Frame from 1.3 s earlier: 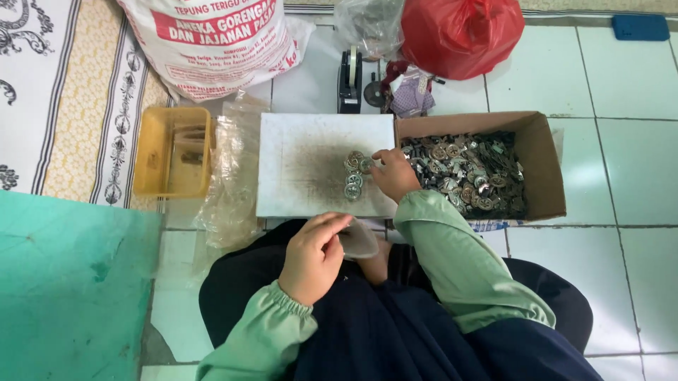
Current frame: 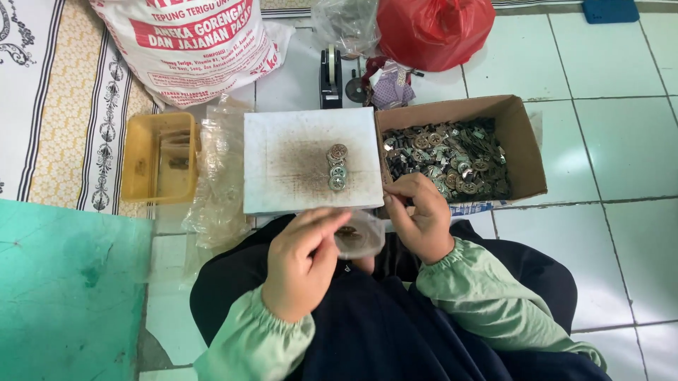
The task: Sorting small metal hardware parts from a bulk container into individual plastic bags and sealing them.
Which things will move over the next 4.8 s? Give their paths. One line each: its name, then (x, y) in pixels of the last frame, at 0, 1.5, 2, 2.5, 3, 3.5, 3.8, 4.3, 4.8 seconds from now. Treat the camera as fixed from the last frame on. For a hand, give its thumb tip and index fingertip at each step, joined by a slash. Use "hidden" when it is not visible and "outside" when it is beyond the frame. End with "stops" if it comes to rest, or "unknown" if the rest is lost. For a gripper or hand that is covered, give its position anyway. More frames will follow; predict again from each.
small clear plastic bag: (358, 235) (339, 240) (344, 243) (329, 252) (354, 249) (365, 250) (360, 254) (353, 238) (349, 235)
round silver metal disc: (337, 183) (353, 203) hidden hidden hidden hidden hidden hidden hidden
round silver metal disc: (338, 173) (338, 173) (338, 173) (348, 176) (352, 183) hidden hidden hidden hidden
round copper-toned metal disc: (338, 151) (338, 151) (338, 151) (338, 151) (338, 151) (338, 151) (338, 151) (345, 149) (336, 210)
left hand: (331, 240)/(350, 212) (318, 238)/(335, 219) (317, 245)/(335, 214) (306, 256)/(320, 229) (332, 252)/(347, 224) (339, 249)/(357, 223) (335, 253)/(354, 226) (330, 240)/(346, 215) (332, 237)/(344, 216)
right hand: (389, 199)/(388, 189) (364, 203)/(362, 198) (377, 194)/(378, 189) (347, 182)/(359, 172) (363, 190)/(365, 182) (385, 217)/(385, 206) (367, 183)/(366, 179) (348, 164)/(354, 152) (359, 222)/(354, 213)

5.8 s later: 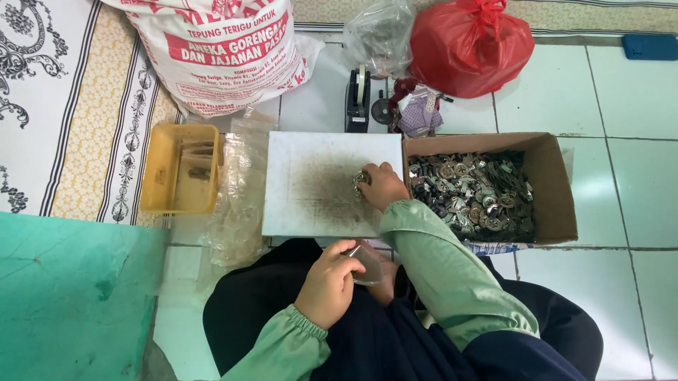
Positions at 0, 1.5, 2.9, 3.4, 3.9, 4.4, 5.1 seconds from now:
small clear plastic bag: (367, 265) (372, 309) (329, 272) (341, 233) (378, 218) (383, 233) (415, 270)
left hand: (346, 275)/(360, 271) (348, 306)/(367, 283) (306, 256)/(315, 232) (323, 246)/(331, 235) (358, 263)/(350, 243) (359, 265)/(358, 251) (395, 260)/(398, 258)
right hand: (363, 186)/(365, 171) (368, 196)/(371, 185) (350, 285)/(348, 285) (363, 271)/(362, 271) (422, 220)/(427, 222) (423, 247)/(426, 243) (445, 265)/(445, 267)

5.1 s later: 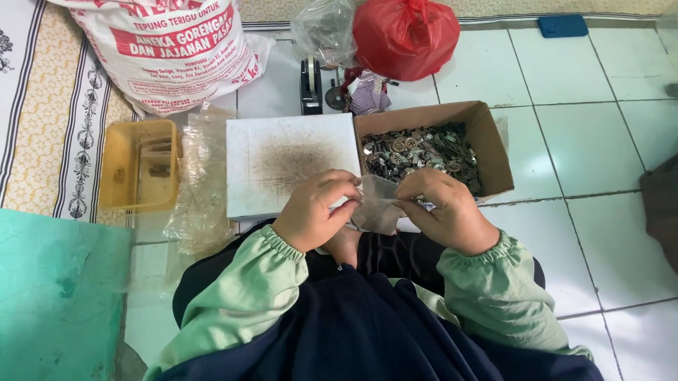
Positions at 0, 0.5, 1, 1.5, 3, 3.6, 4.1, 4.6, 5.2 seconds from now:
small clear plastic bag: (375, 205) (379, 222) (357, 134) (346, 160) (340, 172) stops
left hand: (358, 202)/(359, 197) (363, 214)/(364, 215) (344, 114)/(342, 113) (335, 206)/(338, 204) (343, 190)/(339, 151) (344, 190)/(340, 149) (344, 192)/(340, 147) (344, 195)/(339, 148) (344, 202)/(345, 159)
right hand: (401, 196)/(400, 194) (402, 213)/(402, 211) (382, 120)/(378, 111) (368, 200)/(361, 198) (343, 168)/(342, 140) (344, 170)/(343, 142) (345, 171)/(345, 146) (353, 193)/(341, 169) (360, 215)/(346, 196)

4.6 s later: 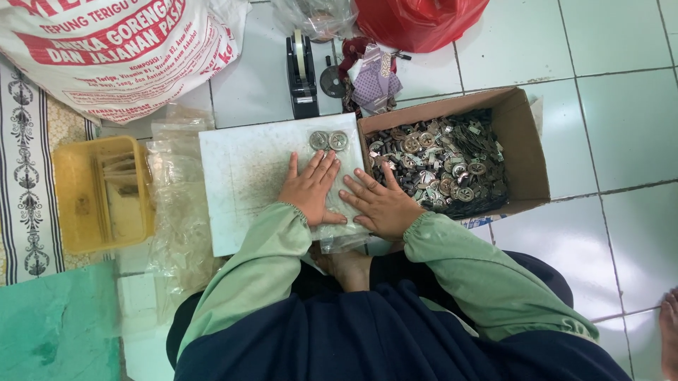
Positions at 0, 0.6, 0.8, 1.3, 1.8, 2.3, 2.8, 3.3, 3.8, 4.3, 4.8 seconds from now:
small clear plastic bag: (339, 192) (339, 195) (338, 196) (341, 204) (339, 202) (338, 191) (341, 189) (337, 186) (333, 176) (332, 167) (333, 179)
left hand: (345, 221)/(337, 162) (345, 227)/(345, 177) (341, 225)/(341, 208) (325, 256)/(337, 235) (334, 253)/(333, 241) (330, 215)/(323, 216) (333, 216)/(322, 204) (352, 250)/(349, 215) stops
right hand: (356, 219)/(340, 191) (364, 241)/(347, 223) (363, 239)/(348, 224) (365, 244)/(350, 232) (369, 245)/(358, 239) (362, 212)/(362, 208) (362, 208)/(364, 203) (356, 195)/(360, 194) (337, 201)/(332, 192) (319, 203)/(326, 199) (334, 242)/(334, 206)

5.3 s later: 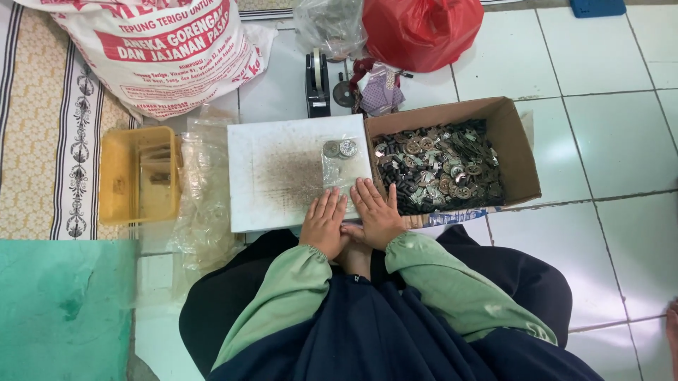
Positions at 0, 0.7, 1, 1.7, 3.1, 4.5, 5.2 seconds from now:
small clear plastic bag: (343, 167) (342, 174) (343, 176) (347, 188) (348, 191) (347, 188) (349, 203)
left hand: (347, 233)/(345, 196) (338, 212)/(332, 209) (335, 214)/(334, 207) (335, 211)/(332, 209) (342, 224)/(342, 214) (347, 213)/(345, 206) (341, 221)/(344, 209)
right hand: (342, 232)/(353, 189) (350, 222)/(351, 196) (361, 205)/(359, 201) (370, 206)/(366, 197) (364, 215)/(363, 211) (362, 204)/(363, 204) (368, 212)/(364, 205)

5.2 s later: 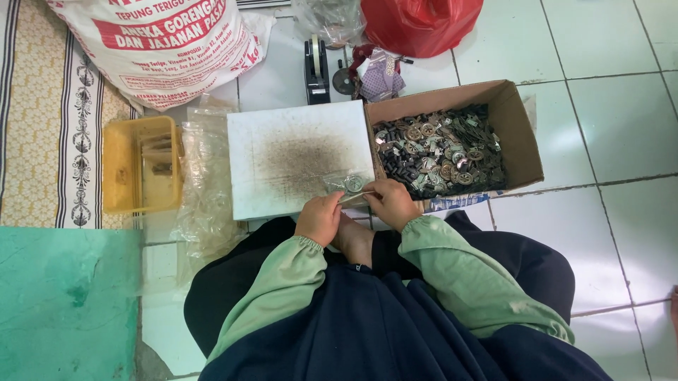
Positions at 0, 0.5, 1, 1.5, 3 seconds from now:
left hand: (341, 205)/(343, 193) (354, 217)/(352, 189) (349, 222)/(347, 190) (348, 220)/(348, 187) (354, 213)/(350, 179)
right hand: (368, 196)/(364, 189) (365, 185)/(363, 180) (347, 220)/(354, 179) (349, 219)/(354, 178) (325, 86)/(328, 90)

